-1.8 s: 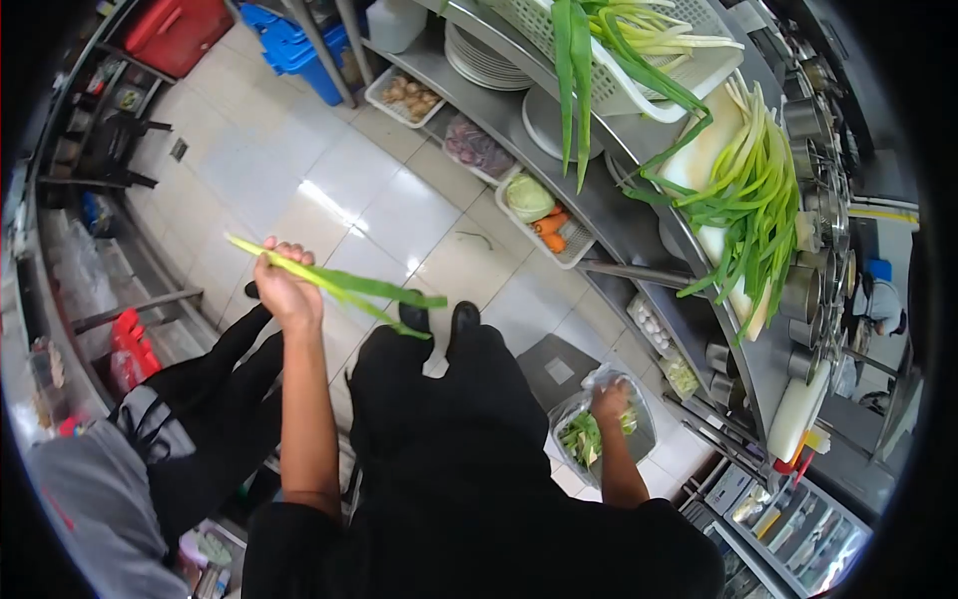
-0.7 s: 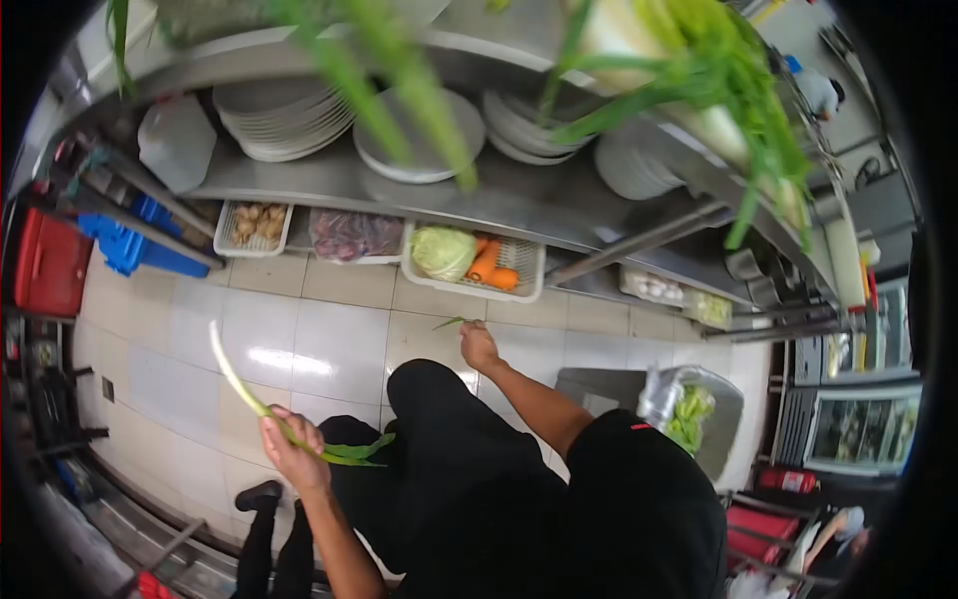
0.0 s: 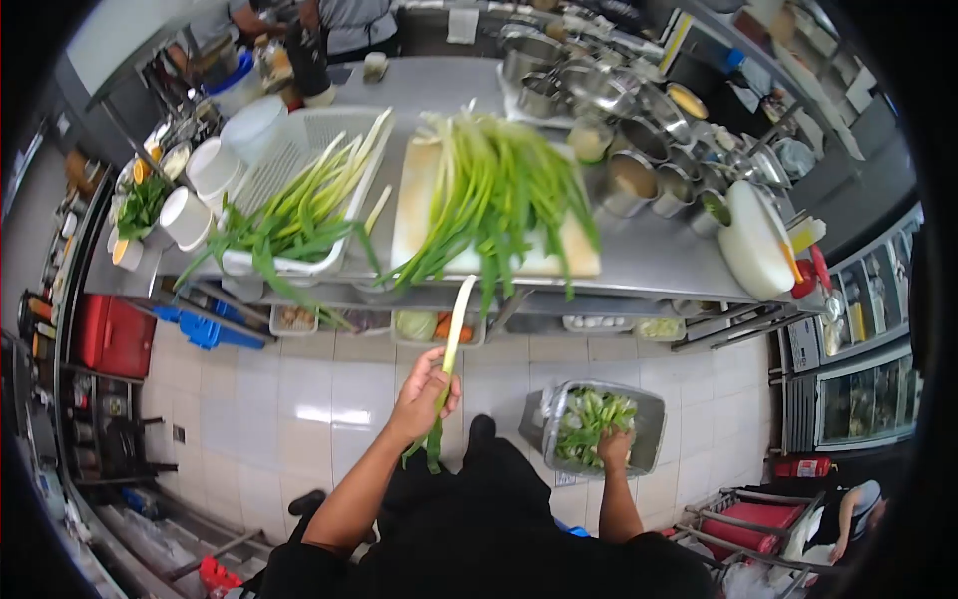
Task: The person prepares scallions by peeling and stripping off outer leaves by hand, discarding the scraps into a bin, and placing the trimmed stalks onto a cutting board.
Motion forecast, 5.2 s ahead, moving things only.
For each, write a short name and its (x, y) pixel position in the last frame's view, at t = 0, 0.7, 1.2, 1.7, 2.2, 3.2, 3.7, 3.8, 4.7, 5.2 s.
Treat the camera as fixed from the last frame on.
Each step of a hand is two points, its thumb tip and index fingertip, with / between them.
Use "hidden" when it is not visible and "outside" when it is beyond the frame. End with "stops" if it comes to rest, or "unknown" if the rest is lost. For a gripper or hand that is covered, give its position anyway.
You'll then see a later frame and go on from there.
scallion: (448, 368) (439, 172) hidden hidden hidden hidden hidden hidden hidden hidden
pair of scallions: hidden hidden (298, 207) (288, 203) (292, 200) (231, 125) outside outside (705, 292) (728, 322)
left hand: (444, 375)/(449, 350) (464, 118)/(430, 90) (296, 182)/(287, 179) (289, 191)/(280, 187) (300, 191)/(289, 169) (257, 83)/(259, 70) outside outside (745, 215)/(733, 192) (760, 284)/(757, 268)
right hand: (606, 429)/(615, 426) (596, 404)/(598, 409) (544, 222)/(552, 216) (316, 212)/(323, 195) (359, 216)/(361, 215) (406, 224)/(398, 232) (475, 258)/(463, 264) (495, 266)/(483, 271) (721, 432)/(715, 421) (745, 412)/(745, 397)

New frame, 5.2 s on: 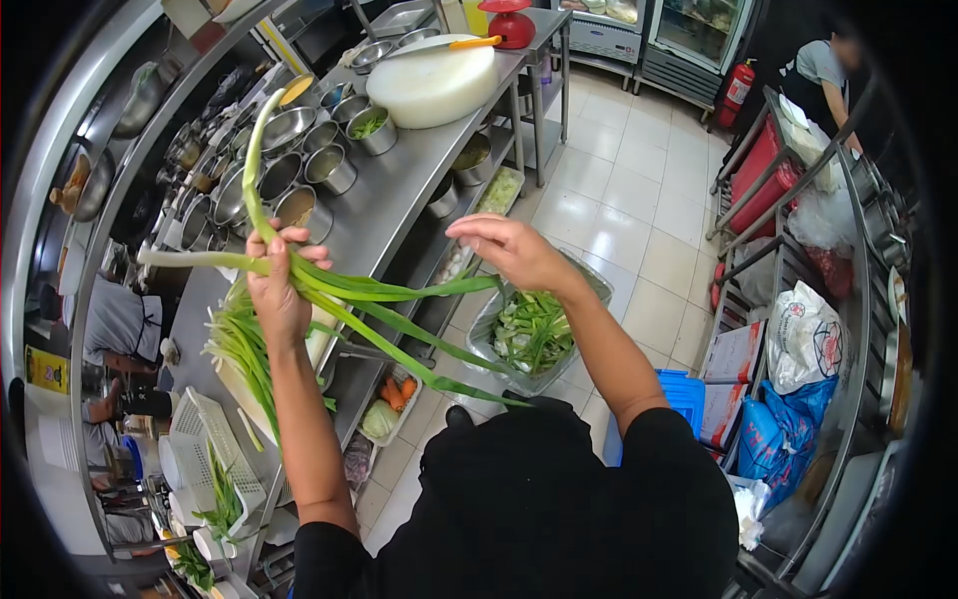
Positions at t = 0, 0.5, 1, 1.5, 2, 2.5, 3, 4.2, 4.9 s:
pair of scallions: (311, 280) (342, 282) (338, 285) (338, 296) (314, 306) (294, 321) (293, 326) (284, 332) (270, 377)
left hand: (274, 241)/(276, 224) (314, 245)/(317, 242) (304, 246)/(305, 240) (294, 250)/(301, 244) (275, 244)/(283, 234) (247, 270)/(254, 261) (244, 281)/(251, 274) (223, 298)/(230, 299) (206, 346)/(210, 332)
right hand: (476, 244)/(461, 236) (440, 302)/(434, 283) (470, 310)/(468, 302) (513, 274)/(504, 281) (465, 317)/(461, 323) (472, 328)/(472, 340) (503, 294)/(503, 309) (502, 307)/(498, 318) (462, 373)/(469, 384)

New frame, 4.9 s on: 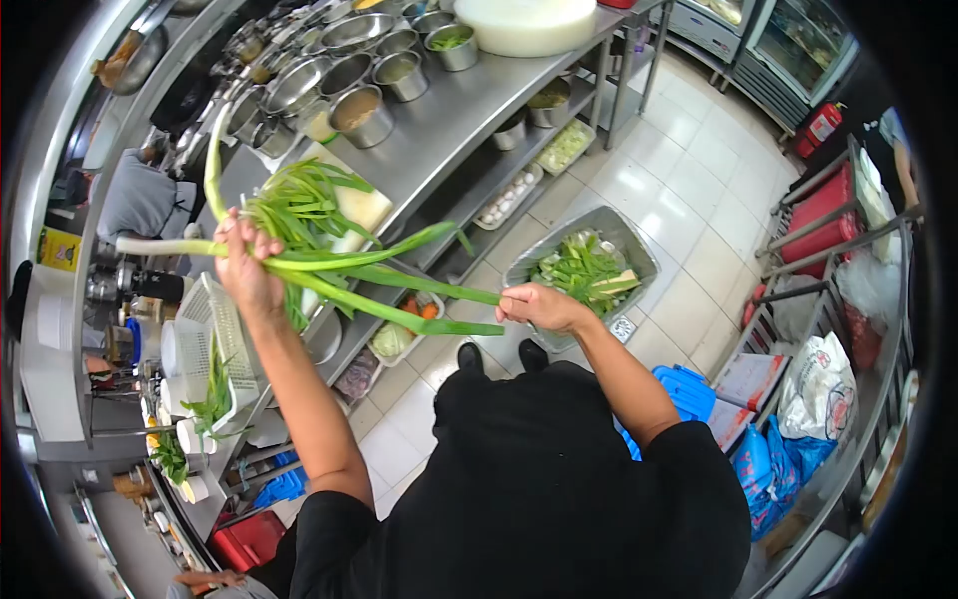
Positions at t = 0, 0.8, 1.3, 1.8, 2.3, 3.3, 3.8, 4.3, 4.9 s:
pair of scallions: (292, 267) (211, 371) (198, 334) (260, 262) hidden hidden hidden hidden hidden
scallion: hidden hidden hidden hidden (214, 340) (153, 377) (193, 270) (401, 175) (389, 176)
left hand: (229, 222)/(237, 208) (152, 355)/(158, 346) (169, 293)/(179, 299) (241, 218)/(245, 223) (194, 299)/(191, 300) (124, 352)/(134, 353) (150, 254)/(158, 261) (380, 137)/(376, 150) (349, 138)/(354, 151)
right hand: (500, 307)/(503, 321) (535, 261)/(539, 266) (566, 281)/(576, 281) (534, 279)/(535, 282) (489, 205)/(494, 198) (404, 172)/(411, 166) (316, 233)/(315, 225) (415, 205)/(415, 220) (532, 265)/(533, 282)

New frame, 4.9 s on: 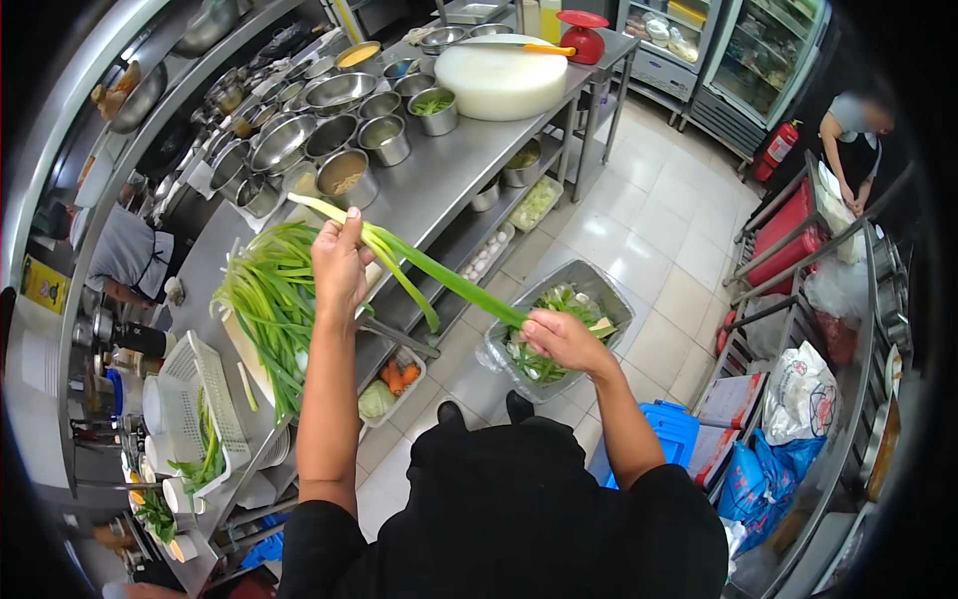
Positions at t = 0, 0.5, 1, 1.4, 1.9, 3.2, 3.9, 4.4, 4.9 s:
scallion: (383, 244) (355, 240) (352, 242) (334, 266) (301, 282) (251, 338) (251, 338) (251, 338) hidden
scallion: hidden hidden hidden hidden hidden (194, 410) (165, 426) (117, 425) (137, 316)
left hand: (354, 210)/(359, 222) (311, 208)/(321, 216) (301, 216)/(313, 216) (278, 244)/(292, 239) (256, 268)/(267, 271) (184, 372)/(182, 372) (164, 407)/(168, 413) (117, 419)/(122, 408) (129, 301)/(145, 276)
right hand: (528, 326)/(527, 341) (576, 292)/(565, 305) (471, 301)/(453, 331) (486, 334)/(482, 351) (540, 321)/(540, 308) (502, 366)/(508, 369) (466, 365)/(468, 369) (450, 356)/(454, 356) (460, 331)/(461, 334)

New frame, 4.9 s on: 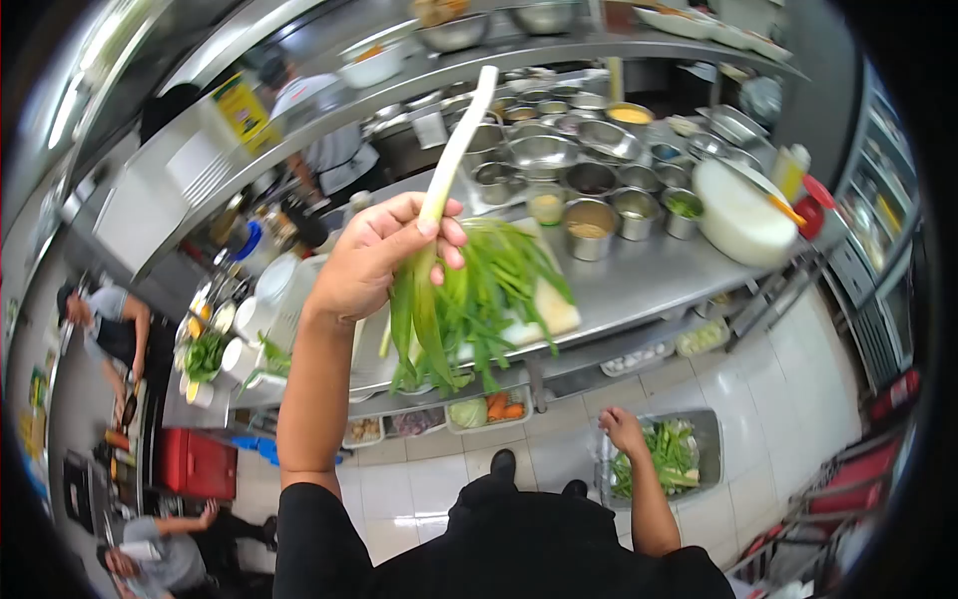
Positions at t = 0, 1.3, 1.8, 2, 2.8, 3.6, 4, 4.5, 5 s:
scallion: (425, 240) (687, 379) (671, 365) (660, 347) (667, 363) (663, 375) (669, 378) (649, 358) (622, 344)
left hand: (432, 222)/(458, 211) (700, 337)/(712, 341) (667, 309)/(683, 309) (644, 288)/(661, 288) (676, 309)/(697, 309) (660, 330)/(675, 332) (667, 335)/(681, 337) (642, 314)/(652, 315) (615, 290)/(636, 290)
right hand: (606, 415)/(603, 417) (694, 431)/(683, 430) (707, 462)/(694, 471) (716, 468)/(705, 479) (705, 461)/(710, 436) (690, 428)/(684, 429) (705, 424)/(691, 430) (724, 426)/(710, 426) (702, 419)/(705, 414)

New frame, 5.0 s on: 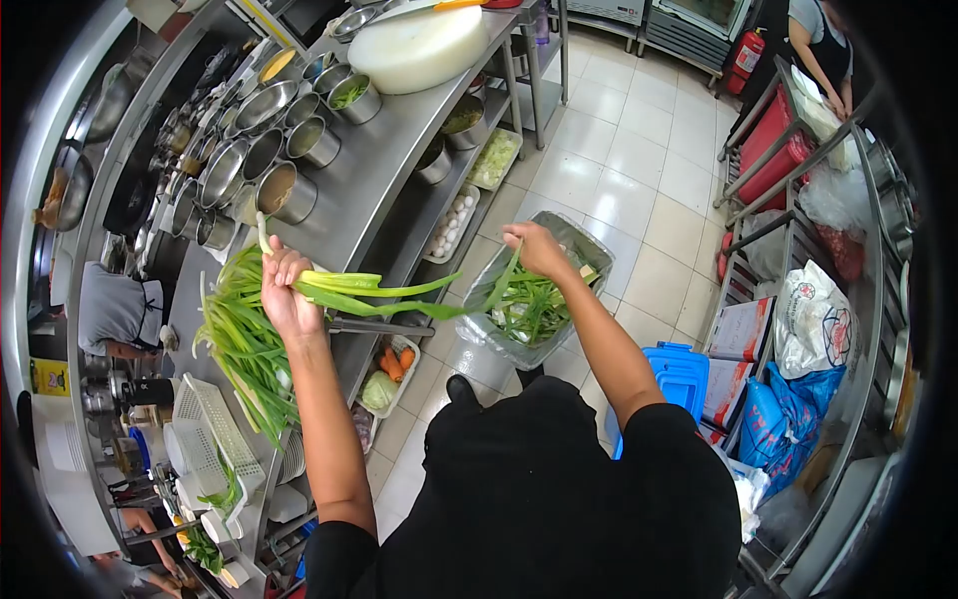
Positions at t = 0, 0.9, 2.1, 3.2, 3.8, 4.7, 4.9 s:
scallion: (311, 283) (327, 250) (414, 268) (332, 265) (317, 308) (274, 370) (262, 405)
left hand: (263, 254)/(270, 239) (316, 241)/(320, 221) (422, 240)/(426, 236) (315, 248)/(324, 235) (298, 299)/(308, 281) (263, 375)/(270, 359) (220, 400)/(227, 392)
right hand: (501, 242)/(505, 234) (491, 259)/(482, 259) (425, 273)/(432, 278) (533, 229)/(538, 222) (563, 283)/(559, 277) (323, 392)/(316, 382) (316, 399)/(309, 389)

